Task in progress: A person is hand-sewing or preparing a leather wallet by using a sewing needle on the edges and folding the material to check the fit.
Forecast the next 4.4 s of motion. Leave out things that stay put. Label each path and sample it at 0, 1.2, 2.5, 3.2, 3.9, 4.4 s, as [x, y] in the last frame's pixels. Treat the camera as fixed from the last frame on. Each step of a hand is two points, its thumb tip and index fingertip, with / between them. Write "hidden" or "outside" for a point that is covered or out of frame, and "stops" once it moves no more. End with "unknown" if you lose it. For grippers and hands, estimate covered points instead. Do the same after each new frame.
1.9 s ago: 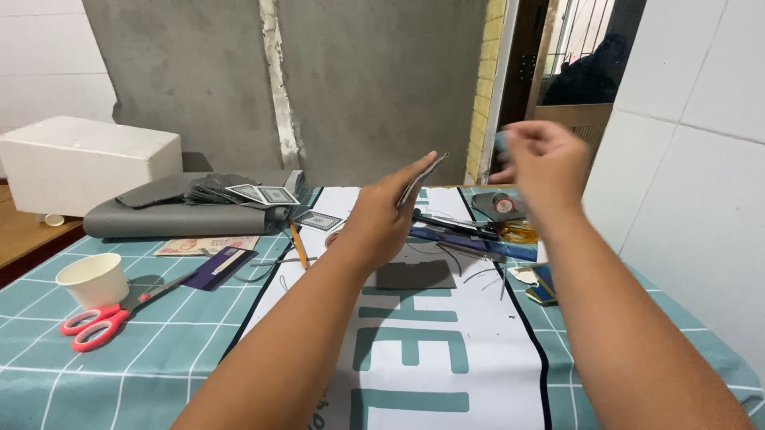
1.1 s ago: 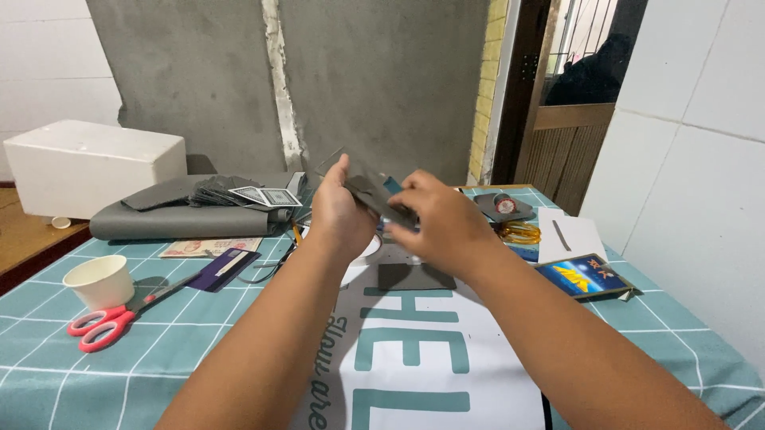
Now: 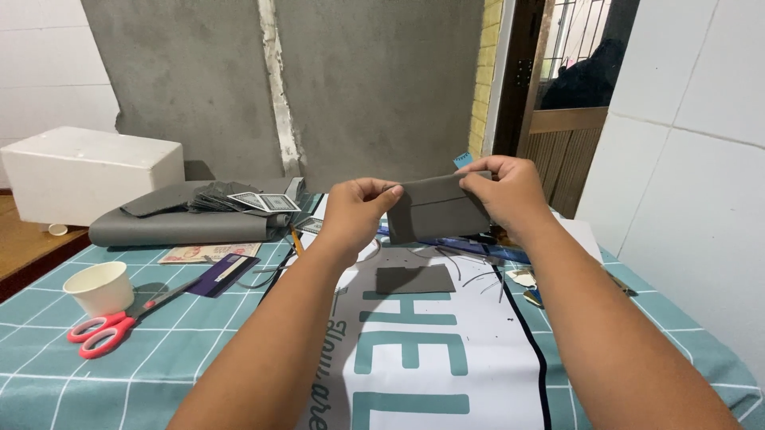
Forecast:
gray leather wallet panel with pocket: [439, 208] [431, 239] [397, 236] [390, 239] stops
small blue sandpaper piece: [463, 160] [441, 159] [422, 189] [430, 187] [421, 197] [432, 189]
left hand: [396, 190]/[399, 189] [417, 220]/[419, 220] [418, 185]/[418, 201] [415, 188]/[416, 203] stops
right hand: [469, 187]/[458, 175] [434, 189]/[440, 169] [419, 174]/[427, 173] [428, 173]/[436, 172] [418, 183]/[426, 179] [429, 172]/[437, 169]

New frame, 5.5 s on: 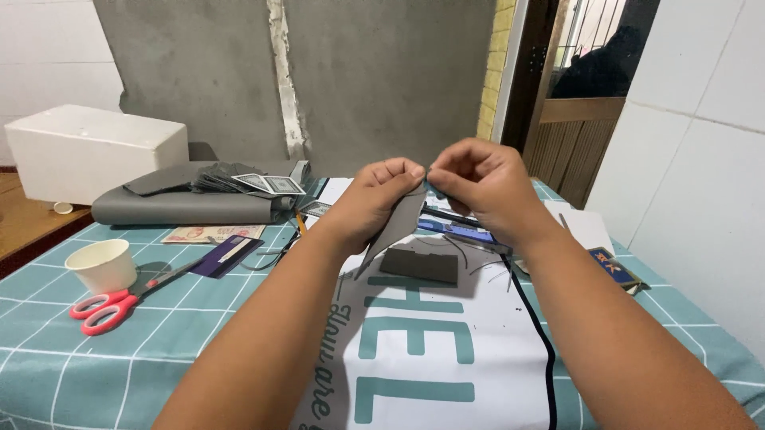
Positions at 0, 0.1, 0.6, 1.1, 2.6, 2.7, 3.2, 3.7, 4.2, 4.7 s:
small blue sandpaper piece: [434, 188] [436, 171] [431, 185] [444, 167] [448, 163] [457, 157] [433, 186] [444, 170] [436, 180] [434, 176]
right hand: [425, 176]/[435, 169] [432, 158]/[441, 153] [424, 173]/[435, 167] [442, 153]/[450, 151] [446, 146]/[453, 147] [458, 139]/[464, 141] [426, 169]/[434, 165] [442, 153]/[450, 152] [433, 164]/[442, 162] [429, 161]/[440, 159]

